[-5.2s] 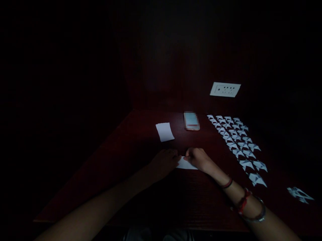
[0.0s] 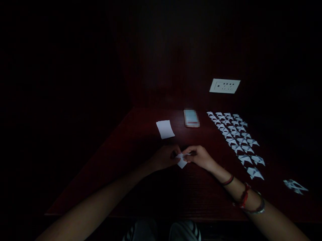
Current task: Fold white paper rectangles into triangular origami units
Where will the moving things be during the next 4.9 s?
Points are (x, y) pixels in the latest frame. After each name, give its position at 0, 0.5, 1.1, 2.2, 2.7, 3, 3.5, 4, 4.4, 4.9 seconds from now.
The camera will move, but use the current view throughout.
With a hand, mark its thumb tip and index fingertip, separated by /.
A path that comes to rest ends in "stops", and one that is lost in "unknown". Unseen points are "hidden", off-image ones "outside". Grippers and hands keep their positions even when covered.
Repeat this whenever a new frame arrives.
white origami paper: (182, 160) (182, 154) (181, 154) (180, 149) (182, 151) (182, 151) (184, 154) (180, 152) (182, 153) (182, 155)
left hand: (180, 160)/(181, 156) (179, 151)/(180, 151) (178, 151)/(180, 149) (181, 151)/(181, 147) (179, 150)/(182, 150) (180, 150)/(181, 149) (181, 151)/(181, 150) (178, 149)/(175, 148) (174, 153)/(182, 153) (174, 158)/(184, 155)
right hand: (184, 158)/(182, 155) (186, 152)/(183, 149) (184, 151)/(182, 149) (185, 147)/(182, 147) (185, 149)/(182, 145) (186, 149)/(183, 149) (186, 148)/(187, 152) (186, 150)/(181, 148) (186, 151)/(183, 150) (188, 158)/(182, 155)

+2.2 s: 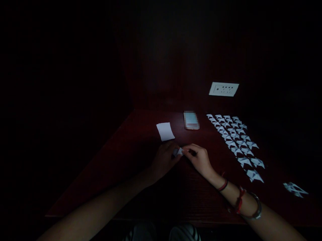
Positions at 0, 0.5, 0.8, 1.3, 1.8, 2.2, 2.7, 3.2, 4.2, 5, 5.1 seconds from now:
white origami paper: (180, 152) (181, 155) (182, 154) (183, 157) (179, 155) (182, 156) (181, 158) stops
left hand: (180, 155)/(181, 150) (179, 154)/(182, 153) (179, 153)/(181, 153) (180, 154)/(180, 153) (177, 152)/(175, 151) (173, 156)/(181, 156) (173, 161)/(183, 158) (172, 160)/(184, 157) (174, 161)/(185, 157) (177, 160)/(187, 157) (177, 161)/(187, 158)
right hand: (184, 151)/(181, 150) (184, 152)/(181, 148) (185, 152)/(183, 153) (185, 151)/(186, 155) (185, 153)/(181, 151) (186, 154)/(182, 153) (188, 161)/(182, 158) (189, 161)/(183, 161) (191, 160)/(185, 160) (192, 162)/(186, 159) (191, 163)/(186, 159)

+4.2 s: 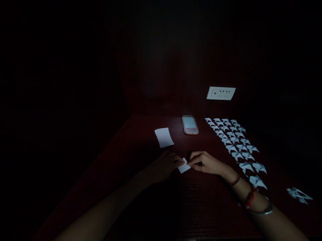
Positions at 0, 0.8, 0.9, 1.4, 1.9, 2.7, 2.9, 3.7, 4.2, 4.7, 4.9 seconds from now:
right hand: (193, 167)/(187, 167) (194, 169)/(188, 166) (193, 171)/(188, 166) (191, 162)/(191, 165) (190, 156)/(190, 160) (189, 156)/(190, 159) (189, 156)/(190, 160) (190, 160)/(190, 162) (190, 166)/(189, 167) (190, 162)/(190, 163) (190, 162)/(190, 163)

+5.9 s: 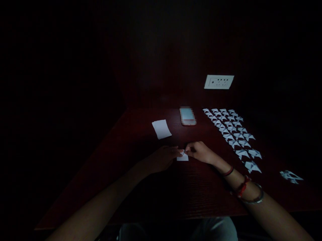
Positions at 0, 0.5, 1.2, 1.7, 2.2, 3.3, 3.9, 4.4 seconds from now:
right hand: (187, 152)/(186, 154) (187, 152)/(186, 154) (187, 152)/(186, 152) (189, 152)/(185, 155) (190, 157)/(183, 159) (192, 158)/(185, 160) (192, 151)/(185, 150) (188, 150)/(185, 151)

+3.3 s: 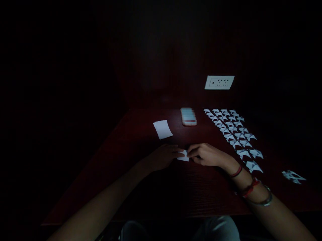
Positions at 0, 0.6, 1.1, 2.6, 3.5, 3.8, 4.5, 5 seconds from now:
left hand: (172, 157)/(185, 156) (175, 157)/(186, 155) (175, 155)/(185, 151) (182, 167)/(188, 156) stops
right hand: (195, 158)/(188, 161) (194, 152)/(187, 150) (191, 150)/(187, 151) (191, 151)/(191, 148) (191, 151)/(191, 149) (191, 151)/(191, 149) (191, 151)/(191, 150) (191, 153)/(190, 155)

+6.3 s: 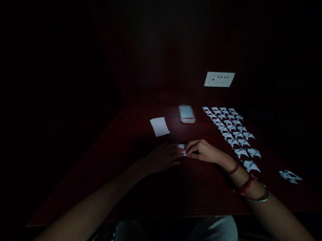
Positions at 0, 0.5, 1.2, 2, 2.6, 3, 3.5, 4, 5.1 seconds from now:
right hand: (189, 156)/(186, 158) (192, 156)/(188, 160) (191, 154)/(186, 156) (193, 153)/(187, 155) (195, 153)/(188, 153) (194, 155)/(187, 155) (197, 154)/(193, 157) (193, 157)/(188, 160) (194, 161)/(190, 164)

